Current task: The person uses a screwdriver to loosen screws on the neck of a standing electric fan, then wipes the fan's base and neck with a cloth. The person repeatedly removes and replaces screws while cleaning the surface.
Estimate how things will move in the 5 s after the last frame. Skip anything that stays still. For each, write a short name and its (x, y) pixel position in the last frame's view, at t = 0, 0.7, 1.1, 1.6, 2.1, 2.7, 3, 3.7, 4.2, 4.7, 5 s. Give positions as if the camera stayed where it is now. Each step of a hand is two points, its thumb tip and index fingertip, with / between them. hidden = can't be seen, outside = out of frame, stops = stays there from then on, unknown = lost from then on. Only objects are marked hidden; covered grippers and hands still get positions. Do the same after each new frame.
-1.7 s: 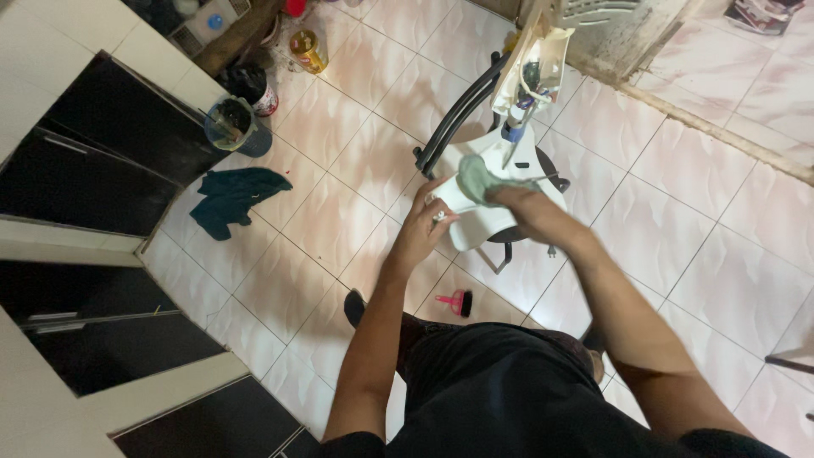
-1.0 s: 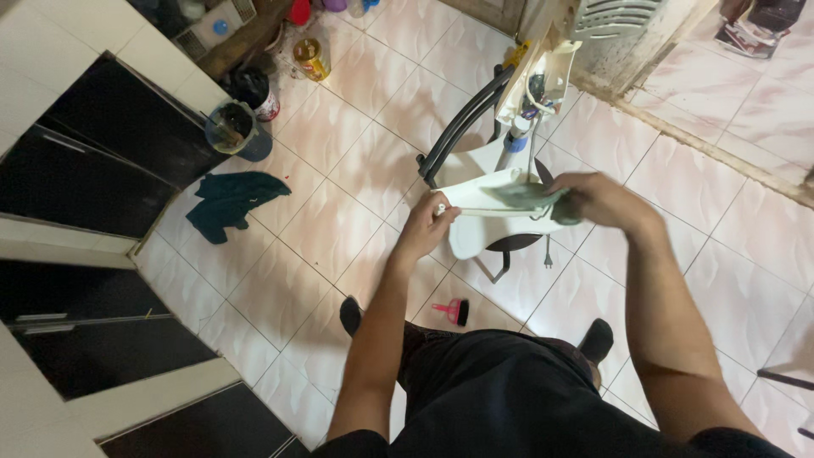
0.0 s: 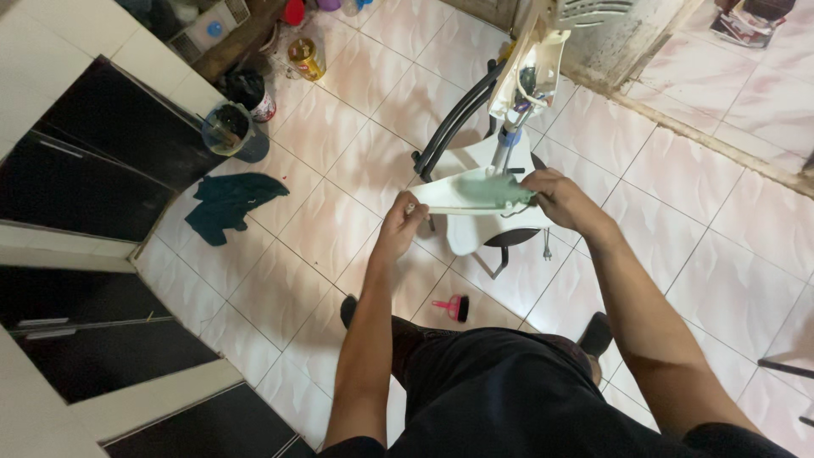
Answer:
light green cloth: (493, 191) (470, 161) (460, 165) (502, 179) (474, 175) (460, 197) (540, 153) (490, 174) (581, 149) (500, 207) (531, 164)
white plastic fan neck cover: (460, 196) (452, 187) (451, 190) (469, 185) (471, 188) (477, 187) (478, 185) (471, 187) (480, 184) (470, 179) (469, 182)
left hand: (425, 208)/(421, 210) (463, 210)/(439, 166) (457, 212)/(447, 174) (472, 203)/(459, 169) (471, 202)/(468, 166) (478, 200)/(468, 168) (473, 209)/(455, 172) (470, 213)/(454, 176) (469, 213)/(456, 174) (450, 210)/(446, 174) (446, 198)/(433, 172)
right hand: (539, 199)/(526, 192) (468, 191)/(460, 180) (461, 209)/(448, 201) (520, 162)/(512, 166) (467, 220)/(460, 214) (472, 204)/(466, 187) (554, 158)/(555, 145) (479, 180)/(477, 170) (588, 152)/(590, 147) (520, 192)/(510, 179) (535, 175)/(531, 161)

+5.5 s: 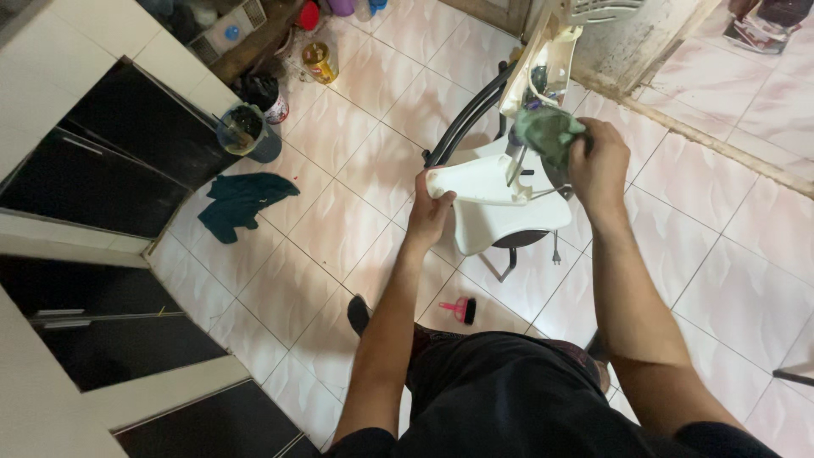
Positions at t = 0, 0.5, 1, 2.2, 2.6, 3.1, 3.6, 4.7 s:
light green cloth: (547, 136) (530, 146) (500, 184) (466, 166) (516, 169) (622, 152) (561, 73) (476, 228)
white plastic fan neck cover: (477, 182) (477, 178) (467, 182) (517, 186) (485, 191) (471, 186) (474, 197) (498, 233)
left hand: (453, 193)/(440, 168) (457, 196)/(442, 169) (450, 193)/(438, 169) (455, 175)/(465, 180) (454, 181)/(460, 186) (452, 205)/(438, 180) (462, 215)/(450, 189) (459, 243)/(454, 228)
right hand: (580, 138)/(576, 121) (560, 140)/(554, 129) (521, 207)/(496, 195) (482, 214)/(467, 187) (514, 213)/(511, 183) (639, 157)/(636, 149) (553, 100)/(548, 78) (492, 276)/(477, 251)

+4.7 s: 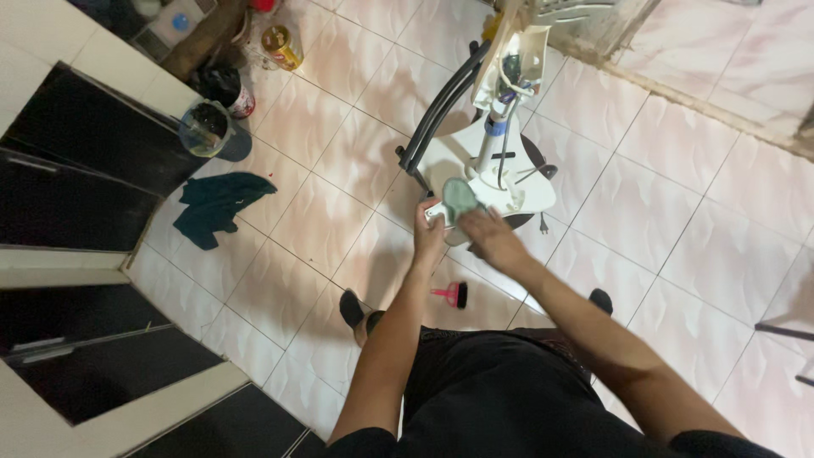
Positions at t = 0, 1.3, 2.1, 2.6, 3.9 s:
light green cloth: (459, 198) (526, 248) (589, 210) (580, 35) (601, 24)
white plastic fan neck cover: (481, 202) (518, 194) stops
left hand: (443, 215)/(437, 199) (484, 198)/(481, 192) (471, 177)/(464, 167) (523, 8)/outside (522, 39)/(525, 11)
right hand: (479, 247)/(461, 222) (538, 246)/(531, 233) (609, 205)/(601, 196) (573, 90)/(574, 45) (584, 64)/(588, 38)

